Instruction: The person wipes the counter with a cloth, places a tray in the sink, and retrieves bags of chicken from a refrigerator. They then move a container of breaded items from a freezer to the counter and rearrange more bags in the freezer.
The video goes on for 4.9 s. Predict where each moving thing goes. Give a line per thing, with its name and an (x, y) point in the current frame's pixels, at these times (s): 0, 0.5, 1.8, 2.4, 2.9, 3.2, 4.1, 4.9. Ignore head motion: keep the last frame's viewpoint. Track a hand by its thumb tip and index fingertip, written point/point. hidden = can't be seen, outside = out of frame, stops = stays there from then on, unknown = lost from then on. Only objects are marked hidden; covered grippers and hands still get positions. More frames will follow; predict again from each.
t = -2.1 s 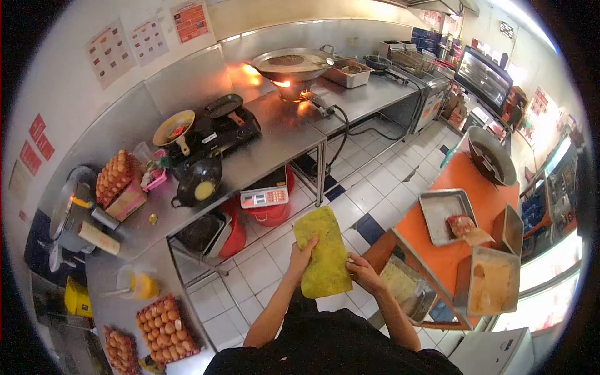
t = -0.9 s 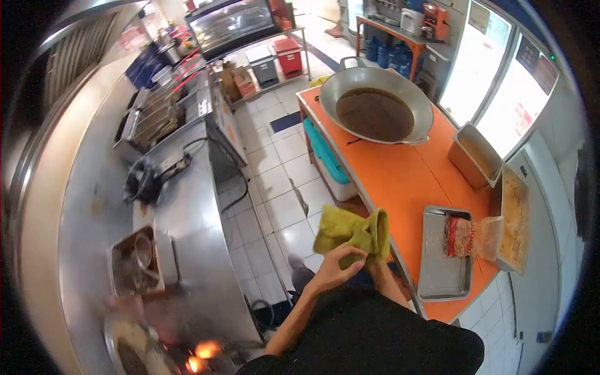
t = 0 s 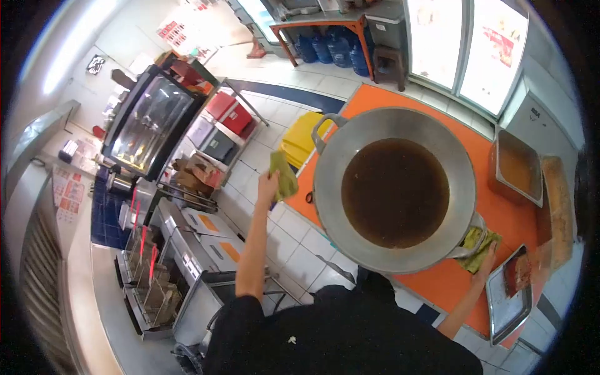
yellow-green cloth: (283, 174) (315, 117) (165, 243) (86, 240) (78, 233) (87, 245) (139, 209) (148, 184)
yellow-green cloth: (478, 248) (474, 232) (365, 36) (132, 125) (91, 173) (94, 190) (137, 191) (138, 175)
large silver wok of dark oil: (395, 190) (392, 179) (278, 167) (147, 199) (120, 224) (128, 237) (132, 249) (132, 249)
left hand: (278, 171)/(279, 172) (307, 112)/(307, 114) (155, 240)/(167, 243) (80, 237)/(86, 236) (74, 234)/(78, 236) (84, 246)/(87, 247) (135, 212)/(142, 211) (145, 184)/(151, 186)
right hand: (496, 242)/(488, 236) (491, 231)/(484, 226) (339, 10)/(335, 19) (125, 124)/(126, 128) (86, 174)/(91, 176) (90, 191)/(95, 191) (135, 191)/(139, 191) (137, 173)/(139, 176)

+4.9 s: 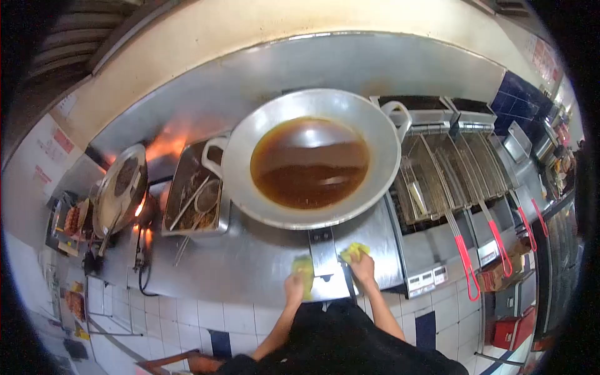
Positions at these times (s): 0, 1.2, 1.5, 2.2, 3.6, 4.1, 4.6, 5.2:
yellow-green cloth: (303, 275) (200, 128) (200, 131) (312, 271) (232, 213) (240, 209) (304, 260) (314, 247)
yellow-green cloth: (353, 252) (373, 99) (376, 100) (349, 263) (379, 183) (373, 181) (352, 255) (355, 251)
large silver wok of dark oil: (310, 159) (297, 155) (294, 154) (307, 154) (305, 151) (303, 149) (315, 152) (315, 152)
left hand: (299, 271)/(301, 275) (198, 119)/(200, 127) (197, 120)/(199, 130) (311, 265)/(310, 272) (229, 204)/(234, 199) (237, 197)/(231, 192) (308, 251)/(304, 250) (321, 246)/(314, 245)
right hand: (354, 254)/(359, 250) (370, 85)/(371, 97) (374, 85)/(383, 96) (351, 258)/(350, 256) (376, 176)/(378, 171) (371, 175)/(374, 169) (345, 254)/(350, 247) (350, 250)/(350, 248)

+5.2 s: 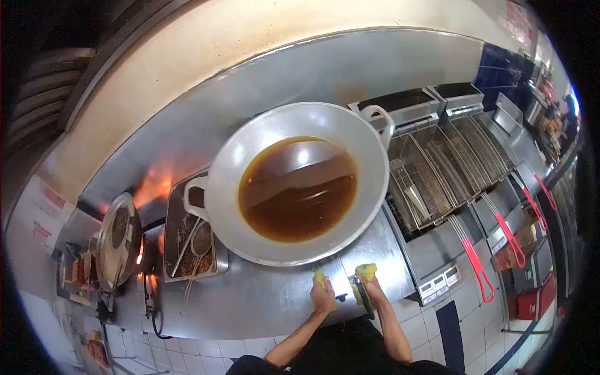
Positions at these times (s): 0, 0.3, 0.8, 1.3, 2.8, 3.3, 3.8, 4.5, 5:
yellow-green cloth: (321, 281) (317, 290) (332, 278) (313, 279) (291, 300) stops
yellow-green cloth: (364, 276) (359, 290) (374, 275) (375, 274) (366, 266) (369, 267) (368, 267) (374, 269) (375, 266)
black gas burner: (335, 277) (329, 282) (345, 270) (338, 263) (328, 232) stops
left hand: (328, 278)/(321, 277) (319, 282)/(313, 281) (327, 262)/(322, 265) (308, 265)/(304, 265) (366, 300)/(380, 296) (370, 305)/(378, 303) (378, 309)/(374, 314) (352, 331)/(362, 330) (353, 321)/(364, 320)
right hand: (359, 276)/(359, 272) (348, 286)/(348, 280) (357, 264)/(356, 259) (362, 264)/(364, 259) (390, 287)/(389, 284) (394, 292)/(395, 284) (389, 292)/(388, 283) (377, 325)/(376, 319) (381, 318)/(381, 306)

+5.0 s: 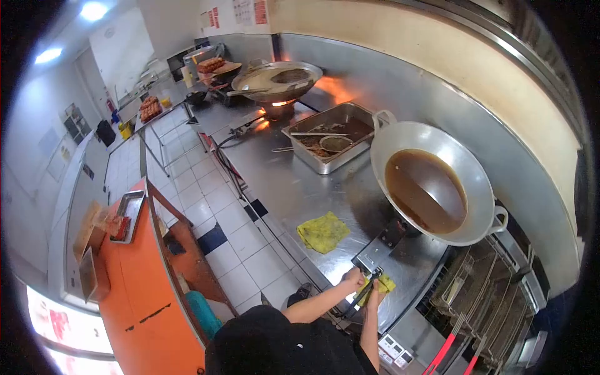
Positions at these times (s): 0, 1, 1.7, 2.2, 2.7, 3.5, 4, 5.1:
yellow-green cloth: (378, 287) (231, 188) (214, 117) (262, 170) stops
long-handled mesh skimmer: (289, 76) (289, 76) (289, 76) (220, 48) (213, 49) (236, 50) (225, 51) (217, 49)
left hand: (356, 266)/(360, 274) (201, 204)/(207, 207) (210, 117)/(212, 117) (196, 124)/(198, 127) (187, 142)/(185, 146) (205, 145)/(206, 148) (198, 126)/(199, 129) (216, 67)/(217, 66)
right hand: (375, 280)/(381, 277) (231, 184)/(239, 184) (214, 106)/(215, 109) (211, 67)/(210, 67) (199, 69)/(200, 70) (219, 70)/(218, 71) (214, 68)/(213, 70) (207, 67)/(208, 69)

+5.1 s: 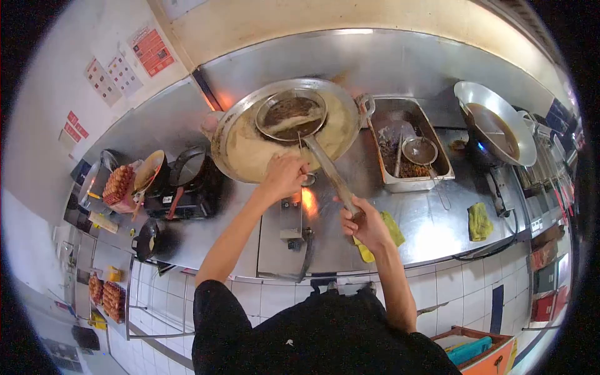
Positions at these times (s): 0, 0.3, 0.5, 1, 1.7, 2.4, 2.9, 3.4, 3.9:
long-handled mesh skimmer: (292, 115) (290, 113) (289, 112) (284, 111) (319, 119) stops
dial probe thermometer: (307, 178) (305, 179) (306, 183) (286, 211) (361, 147) (528, 171) (524, 167) (519, 165) (522, 169)
left hand: (304, 176)/(302, 171) (299, 176)/(298, 171) (302, 178)/(300, 172) (273, 202)/(270, 198) (440, 142)/(431, 140) (549, 177)/(547, 174) (546, 168)/(544, 166) (543, 164)/(541, 162) (525, 227)/(523, 225)
right hand: (356, 196)/(337, 200) (360, 191)/(341, 195) (361, 185)/(342, 190) (335, 174)/(320, 177) (495, 253)/(489, 254) (530, 295)/(526, 295) (535, 250)/(533, 250) (533, 230)/(531, 231) (516, 215)/(515, 204)

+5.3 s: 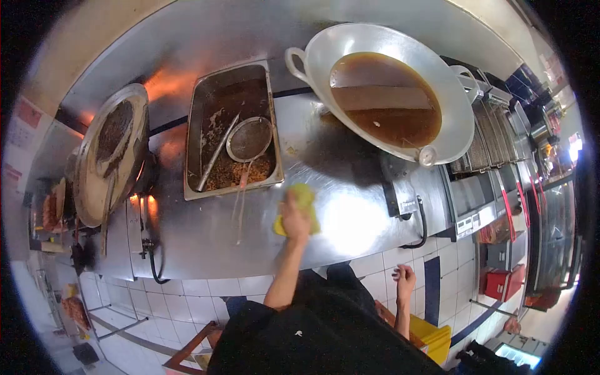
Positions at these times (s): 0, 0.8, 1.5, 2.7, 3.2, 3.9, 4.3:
yellow-green cloth: (297, 210) (377, 219) (398, 166) (297, 314) (318, 308) (294, 201) (249, 211)
yellow-green cloth: (297, 210) (371, 227) (387, 157) (288, 293) (315, 288) (292, 187) (246, 194)
left hand: (306, 210)/(290, 193) (396, 202)/(400, 185) (429, 196)/(430, 181) (421, 343)/(429, 344) (367, 367)/(363, 368) (300, 353)/(293, 350) outside
right hand: (402, 267)/(398, 267) (437, 270)/(432, 272) (400, 313)/(398, 312) (320, 363)/(309, 361) (315, 361)/(314, 356) (288, 245)/(288, 233) (236, 262)/(236, 257)

